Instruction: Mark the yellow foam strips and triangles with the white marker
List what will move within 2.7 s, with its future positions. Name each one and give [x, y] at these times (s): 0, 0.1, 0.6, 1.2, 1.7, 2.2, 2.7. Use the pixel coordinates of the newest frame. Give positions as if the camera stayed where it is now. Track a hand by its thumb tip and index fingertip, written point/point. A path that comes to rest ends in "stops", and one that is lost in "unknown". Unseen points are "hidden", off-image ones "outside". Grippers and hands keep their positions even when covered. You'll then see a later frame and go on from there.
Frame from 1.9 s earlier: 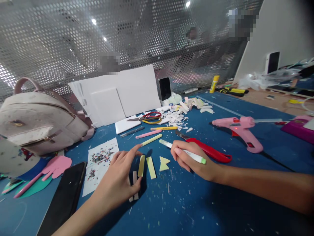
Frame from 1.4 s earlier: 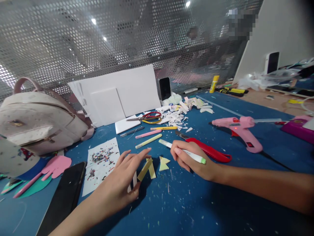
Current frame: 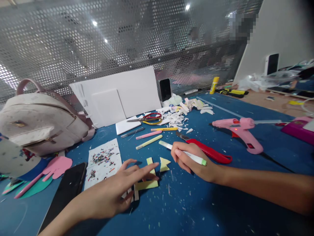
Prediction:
yellow foam strip: [147, 186] [151, 195] [160, 207] [157, 217] [152, 190] [146, 170] [152, 174]
yellow foam strip: [151, 166] [151, 166] [151, 166] [151, 166] [151, 166] [151, 166] [158, 172]
left hand: [123, 192]/[158, 165] [124, 202]/[166, 175] [149, 216]/[162, 197] [150, 211]/[156, 186] [147, 202]/[152, 171] [142, 178]/[145, 148] [150, 182]/[152, 151]

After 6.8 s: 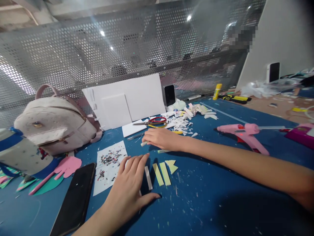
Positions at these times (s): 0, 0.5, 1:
clear pen cap: [144, 144] [148, 149] [150, 149]
left hand: [160, 192]/[151, 157] [152, 181]/[149, 156] [149, 179]/[146, 153]
right hand: [148, 148]/[144, 143] [150, 151]/[149, 147] [153, 145]/[149, 139]

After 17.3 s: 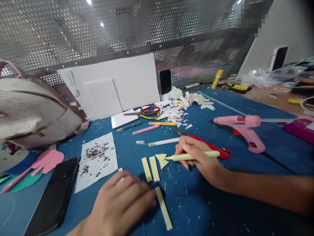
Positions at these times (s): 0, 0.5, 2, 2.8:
pale yellow highlighter: [193, 156] [194, 155] [160, 134] [160, 133]
clear pen cap: [141, 142] [140, 140] [145, 133] hidden
left hand: [149, 193]/[155, 191] [145, 141]/[142, 139] [145, 135]/[144, 132] [158, 139]/[156, 134]
right hand: [182, 145]/[180, 157] [181, 143]/[182, 152] [177, 145]/[177, 146] [177, 149]/[176, 155]

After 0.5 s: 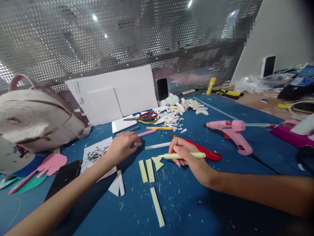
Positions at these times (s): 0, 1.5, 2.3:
pale yellow highlighter: [184, 156] [155, 137] [156, 137]
clear pen cap: [138, 144] [142, 137] hidden
left hand: [142, 145]/[140, 142] [142, 139]/[141, 136] [154, 142]/[153, 138]
right hand: [172, 146]/[173, 154] [169, 148]/[169, 149] [168, 151]/[168, 156]

